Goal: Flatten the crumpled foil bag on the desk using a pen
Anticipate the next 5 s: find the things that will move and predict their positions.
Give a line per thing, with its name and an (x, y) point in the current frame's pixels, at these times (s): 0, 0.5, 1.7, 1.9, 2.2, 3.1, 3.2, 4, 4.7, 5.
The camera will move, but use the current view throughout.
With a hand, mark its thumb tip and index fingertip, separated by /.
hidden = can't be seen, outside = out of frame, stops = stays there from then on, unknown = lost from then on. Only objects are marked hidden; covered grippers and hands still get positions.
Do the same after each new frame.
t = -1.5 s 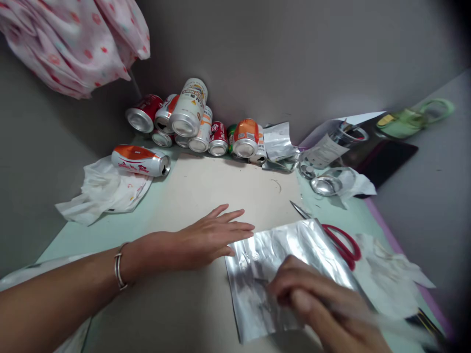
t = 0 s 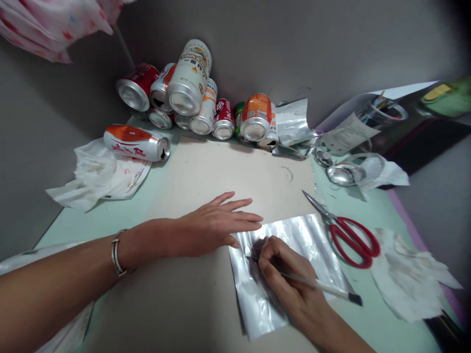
right hand: (263, 256)/(269, 274) (267, 255)/(272, 274) (263, 244)/(265, 259) (263, 242)/(265, 255) (261, 244)/(263, 259) (262, 245)/(264, 260) (262, 245)/(265, 262) (262, 247)/(265, 264) (260, 248)/(262, 262) (260, 247)/(261, 262)

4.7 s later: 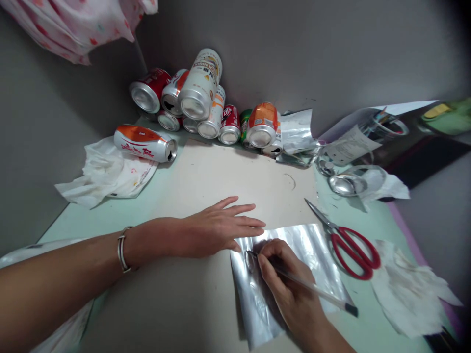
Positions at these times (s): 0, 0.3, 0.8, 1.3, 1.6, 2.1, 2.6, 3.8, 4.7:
silver foil sheet: (288, 282) (288, 282) (288, 283) (288, 283) (286, 282) (279, 240) (246, 223) stops
clear pen with black end: (302, 281) (301, 281) (299, 280) (296, 280) (323, 286) (292, 299) (292, 254) (343, 297) (346, 296)
left hand: (239, 249)/(265, 236) (239, 250)/(264, 236) (239, 249)/(263, 234) (239, 248)/(262, 234) (239, 251)/(262, 234) (240, 252)/(243, 230) (239, 287)/(266, 263) (247, 323)/(273, 275) (244, 322)/(272, 273)
right hand: (262, 253)/(264, 268) (262, 252)/(263, 267) (260, 253)/(261, 264) (257, 253)/(256, 262) (276, 254)/(269, 255) (285, 286)/(269, 266) (279, 237)/(269, 221) (288, 263)/(293, 277) (291, 261)/(296, 275)

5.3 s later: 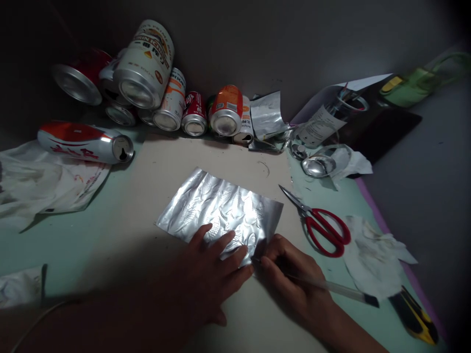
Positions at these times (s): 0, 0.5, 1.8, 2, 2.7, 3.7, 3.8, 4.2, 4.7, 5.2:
silver foil sheet: (222, 220) (223, 220) (222, 218) (222, 218) (222, 218) (223, 217) (223, 218) (223, 218) (225, 216) (265, 227)
clear pen with black end: (315, 280) (333, 302) (315, 281) (314, 281) (322, 280) (315, 281) (316, 283) (317, 285) (322, 292) (277, 332)
left hand: (225, 322)/(250, 267) (227, 322)/(251, 266) (226, 321)/(251, 266) (225, 321)/(251, 266) (226, 319)/(251, 267) (226, 320)/(251, 267) (227, 319)/(251, 268) (225, 319)/(251, 266) (230, 318)/(245, 273) (234, 277)/(243, 239)
right hand: (263, 258)/(274, 273) (273, 258)/(279, 275) (262, 260)/(272, 276) (262, 259)/(272, 276) (267, 254)/(276, 269) (264, 258)/(274, 275) (263, 259)/(273, 274) (262, 262)/(273, 277) (278, 248)/(264, 238) (244, 343)/(225, 306)

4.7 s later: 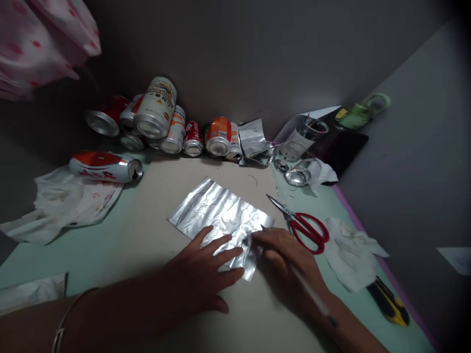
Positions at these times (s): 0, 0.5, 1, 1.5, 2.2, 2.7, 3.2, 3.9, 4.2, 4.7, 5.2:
silver foil sheet: (222, 224) (254, 229) (265, 265) (253, 264) (253, 265) (253, 265) (255, 267) (255, 267) (254, 268) (263, 264) (264, 262)
clear pen with black end: (300, 277) (266, 313) (294, 260) (268, 260) (261, 266) (262, 265) (262, 266) (262, 265) (265, 257) (282, 272) (336, 293)
left hand: (230, 316)/(241, 273) (231, 274)/(237, 240) (225, 289)/(247, 229) (219, 266)/(244, 218) (219, 271)/(243, 223) (218, 271)/(243, 223) (219, 269)/(241, 227) (219, 270)/(242, 226) (218, 271)/(242, 226) (219, 274)/(241, 228) (226, 285)/(242, 240)
right hand: (266, 246)/(254, 238) (241, 326)/(224, 297) (251, 245)/(248, 251) (234, 243)/(238, 258) (226, 247)/(232, 262) (227, 248)/(233, 264) (228, 248)/(233, 264) (228, 246)/(234, 264) (230, 244)/(237, 260) (238, 249)/(242, 266) (279, 254)/(268, 258)

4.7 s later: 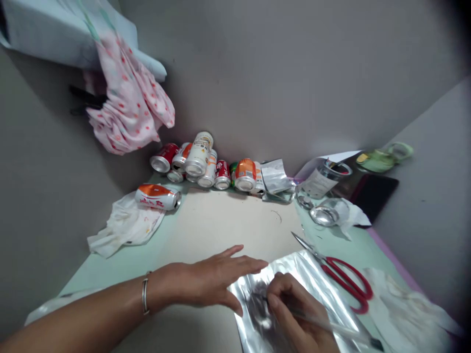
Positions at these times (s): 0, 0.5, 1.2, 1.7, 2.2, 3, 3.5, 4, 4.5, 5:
silver foil sheet: (294, 309) (296, 306) (248, 272) (246, 275) (285, 289) (287, 281) stops
clear pen with black end: (318, 322) outside (299, 289) (325, 305) (348, 316) (338, 347) (335, 350) (335, 342) (335, 346) (337, 349)
left hand: (246, 313)/(268, 263) (254, 327)/(270, 278) outside/(267, 320) outside/(274, 330) outside/(276, 323) (269, 338)/(273, 330) (267, 331)/(272, 327) (264, 335)/(272, 329) (265, 331)/(272, 326) (263, 328)/(272, 327)
right hand: (269, 287)/(272, 307) (314, 297)/(302, 300) (284, 273)/(276, 260) (304, 269)/(292, 251) (303, 296)/(293, 309) (289, 312)/(299, 335) (286, 316)/(297, 338) (286, 311)/(294, 331) (285, 312)/(294, 333) (286, 313)/(296, 335)

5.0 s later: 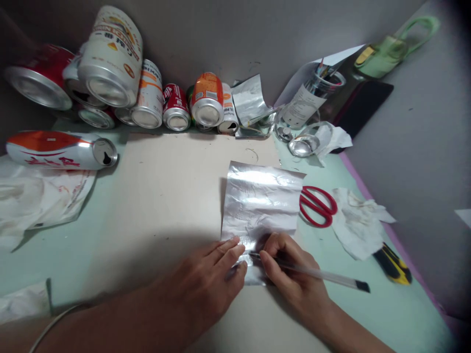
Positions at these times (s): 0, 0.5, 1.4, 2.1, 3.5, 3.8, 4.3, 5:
silver foil sheet: (261, 221) (260, 221) (263, 218) (262, 219) (255, 216) (255, 216) (256, 216) (243, 214)
clear pen with black end: (309, 270) (305, 273) (303, 280) (305, 281) (310, 277) (309, 279) (309, 284) (329, 277)
left hand: (236, 278)/(248, 268) (236, 279)/(246, 265) (232, 282)/(245, 266) (230, 282)/(245, 267) (238, 278)/(248, 267) (238, 273)/(243, 273) (239, 276)/(241, 281) (246, 277)/(248, 284)
right hand: (261, 251)/(271, 266) (257, 255)/(264, 271) (253, 256)/(263, 270) (253, 256)/(263, 270) (260, 258)/(269, 274) (257, 262)/(267, 274) (257, 259)/(267, 276) (275, 253)/(284, 273)

